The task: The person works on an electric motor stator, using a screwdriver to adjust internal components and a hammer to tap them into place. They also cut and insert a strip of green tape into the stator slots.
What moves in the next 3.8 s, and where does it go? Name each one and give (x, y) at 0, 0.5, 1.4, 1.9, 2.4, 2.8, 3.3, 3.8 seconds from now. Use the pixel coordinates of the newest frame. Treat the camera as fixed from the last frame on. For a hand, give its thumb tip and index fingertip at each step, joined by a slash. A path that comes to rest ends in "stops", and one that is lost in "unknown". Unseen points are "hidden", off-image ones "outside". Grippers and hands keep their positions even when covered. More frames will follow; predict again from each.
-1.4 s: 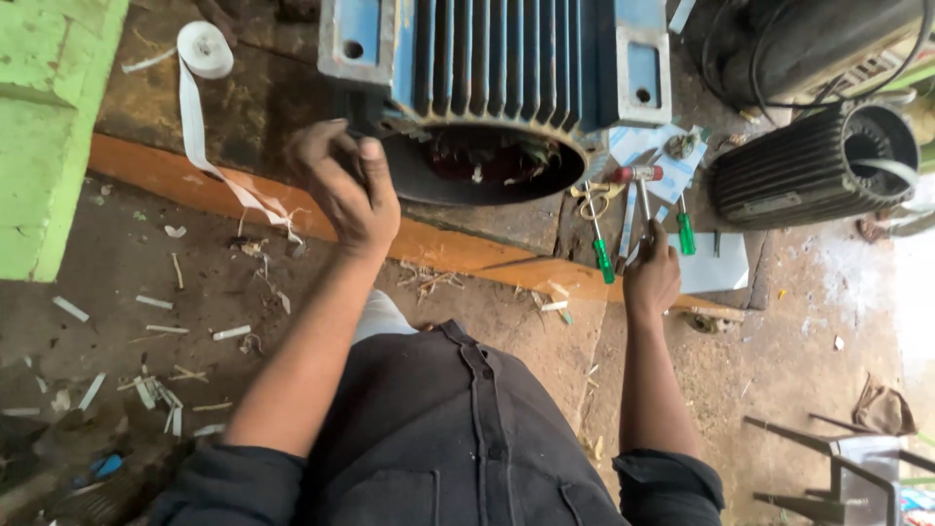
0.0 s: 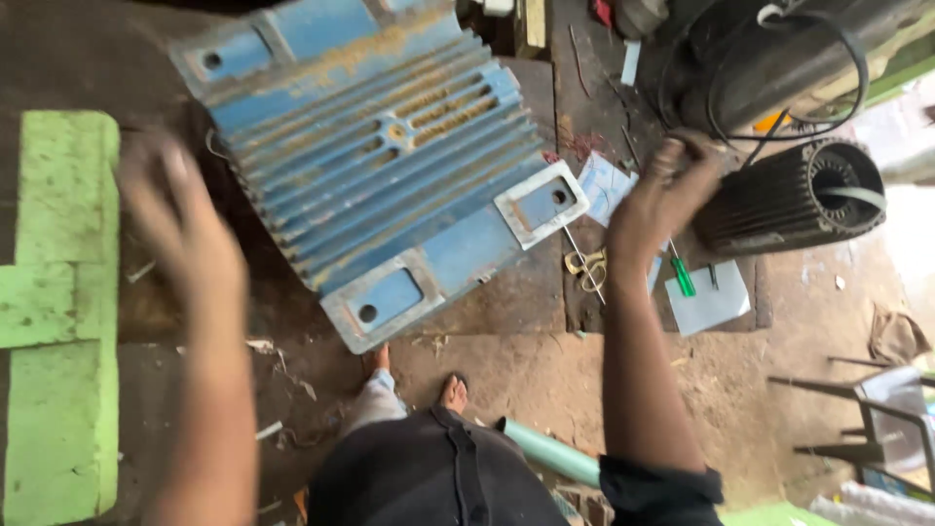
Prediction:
blue finned motor stator housing: (383, 158) (386, 152) (409, 166) (388, 177) (431, 176) (451, 176) (463, 195) (463, 195)
bunch of red winding lead wires: hidden hidden (388, 349) (388, 349) (388, 349) (388, 349) (388, 349) (446, 301)
left hand: (171, 154)/(178, 138) (468, 237)/(455, 192) (311, 235)/(337, 207) (272, 250)/(310, 212) (349, 292)/(388, 262) (443, 300)/(445, 263) (545, 393)/(545, 387) (484, 342)/(454, 311)
right hand: (666, 130)/(664, 124) (586, 132)/(536, 155) (326, 396)/(337, 341) (617, 328)/(601, 270) (628, 197)/(575, 166) (638, 114)/(579, 109) (518, 278)/(516, 261) (481, 292)/(472, 287)

